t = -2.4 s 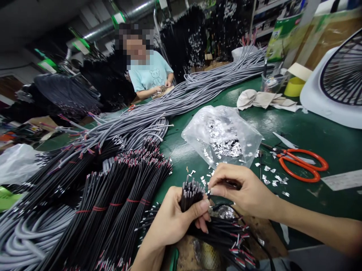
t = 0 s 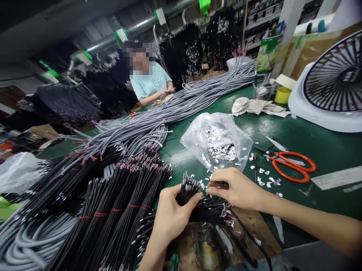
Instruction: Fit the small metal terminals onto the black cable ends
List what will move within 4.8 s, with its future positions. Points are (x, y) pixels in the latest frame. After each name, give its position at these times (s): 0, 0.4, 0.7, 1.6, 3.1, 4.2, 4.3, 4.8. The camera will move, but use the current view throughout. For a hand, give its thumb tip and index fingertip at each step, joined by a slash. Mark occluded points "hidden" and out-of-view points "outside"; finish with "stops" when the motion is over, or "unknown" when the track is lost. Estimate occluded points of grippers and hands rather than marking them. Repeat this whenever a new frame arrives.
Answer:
small dark thread snips: (219, 184) (220, 178) (220, 188) (223, 181) (220, 188) (228, 167) (233, 155) (218, 184)
left hand: (202, 193)/(199, 201) (201, 191)/(195, 197) (203, 193)/(197, 199) (211, 203)/(205, 208) (203, 191)/(199, 193) (208, 195)/(205, 208) (207, 192)/(203, 207) (203, 191)/(200, 192)
right hand: (206, 189)/(210, 191) (208, 179)/(202, 175) (205, 189)/(198, 189) (202, 190)/(212, 194) (206, 188)/(198, 189) (217, 165)/(219, 172) (223, 154)/(217, 152) (205, 184)/(198, 183)

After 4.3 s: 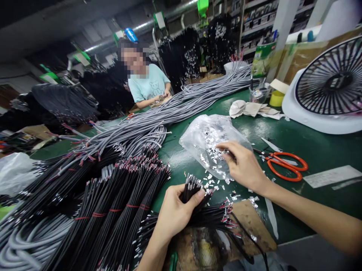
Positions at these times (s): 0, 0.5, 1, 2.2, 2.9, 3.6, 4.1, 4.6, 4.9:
small dark thread snips: (231, 154) (216, 183) (220, 184) (225, 172) (217, 177) (220, 186) (221, 179) (224, 167) (221, 178)
left hand: (206, 190)/(202, 205) (203, 189)/(199, 190) (201, 190)/(197, 200) (206, 192)/(201, 207) (200, 190)/(197, 193) (200, 190)/(195, 196) (208, 198)/(202, 204) (206, 191)/(200, 202) (209, 196)/(207, 194)
right hand: (222, 154)/(216, 151) (204, 182)/(198, 181) (206, 183)/(200, 188) (213, 172)/(215, 180) (205, 178)/(200, 171) (206, 184)/(200, 185) (205, 185)/(210, 190) (209, 170)/(208, 167) (204, 184)/(206, 189)

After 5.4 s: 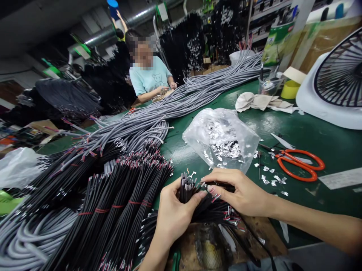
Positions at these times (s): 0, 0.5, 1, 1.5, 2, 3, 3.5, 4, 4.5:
bundle of black cables: (187, 192) (187, 192) (189, 194) (191, 194) (196, 194) (187, 193) (190, 192) (191, 199) (191, 193)
small dark thread snips: (223, 186) (224, 186) (226, 182) (224, 180) (227, 180) (221, 184) (224, 186) (229, 181) (230, 176)
left hand: (204, 190)/(199, 191) (205, 190)/(198, 193) (207, 193)/(205, 203) (211, 195)/(201, 198) (214, 196)/(209, 198) (203, 189)/(199, 197) (206, 194)/(201, 193) (211, 199)/(209, 213) (210, 194)/(203, 200)
right hand: (209, 187)/(201, 185) (209, 186)/(202, 186) (210, 187)/(204, 182) (209, 184)/(216, 192) (210, 186)/(211, 191) (209, 183)/(201, 178) (208, 186)/(200, 188) (209, 187)/(213, 191) (211, 180)/(211, 182)

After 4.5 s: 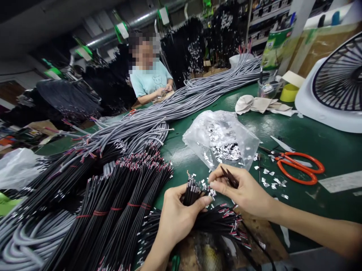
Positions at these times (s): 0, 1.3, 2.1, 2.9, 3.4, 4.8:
small dark thread snips: (230, 178) (223, 179) (227, 185) (228, 185) (227, 182) (224, 186)
left hand: (211, 196)/(203, 202) (203, 192)/(199, 193) (205, 189)/(202, 195) (207, 192)/(204, 195) (214, 199)/(207, 203) (204, 190)/(200, 201)
right hand: (212, 182)/(211, 184) (211, 180)/(203, 173) (212, 184)/(204, 184) (213, 181)/(206, 186) (211, 184)/(215, 190) (210, 187)/(201, 180)

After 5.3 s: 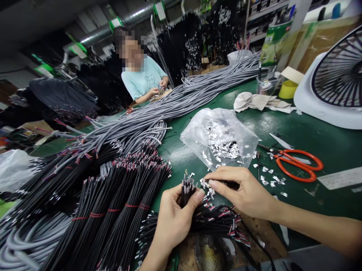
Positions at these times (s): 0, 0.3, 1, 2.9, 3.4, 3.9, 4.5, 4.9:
bundle of black cables: (187, 195) (189, 196) (193, 198) hidden hidden (187, 186) (187, 188) (184, 189)
small dark thread snips: (228, 184) (230, 183) (225, 188) hidden hidden (215, 200) (225, 174) (219, 170)
left hand: (204, 191)/(201, 200) (204, 193)/(203, 211) (211, 196)/(209, 204) unknown
right hand: (210, 184)/(202, 184) (209, 184)/(211, 190) (212, 185)/(210, 191) (223, 228)/(216, 215) (217, 221)/(219, 225) (208, 209)/(207, 211) (211, 176)/(209, 180) (207, 178)/(199, 162)

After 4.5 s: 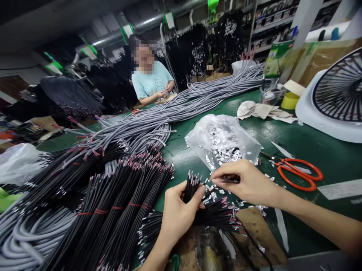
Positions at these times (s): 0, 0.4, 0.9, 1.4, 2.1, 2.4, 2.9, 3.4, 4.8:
bundle of black cables: (191, 190) (189, 191) (187, 193) (186, 193) (188, 193) (189, 193) (192, 198) (191, 193) (189, 192)
small dark thread snips: (229, 178) (223, 174) (224, 188) (224, 189) (224, 191) (227, 191) (226, 187) (226, 188) (221, 188)
left hand: (205, 187)/(204, 193) (206, 190)/(200, 192) (205, 190)/(197, 194) (205, 189)/(198, 194) (206, 189)/(200, 190) (206, 190)/(201, 197) (212, 196)/(211, 209) (211, 197)/(202, 201) (206, 189)/(200, 194)
right hand: (216, 180)/(213, 183) (211, 181)/(204, 165) (213, 187)/(201, 179) (211, 188)/(201, 180) (210, 189)/(200, 188) (211, 187)/(202, 189) (210, 190)/(207, 194) (209, 189)/(214, 197) (208, 187)/(199, 181)

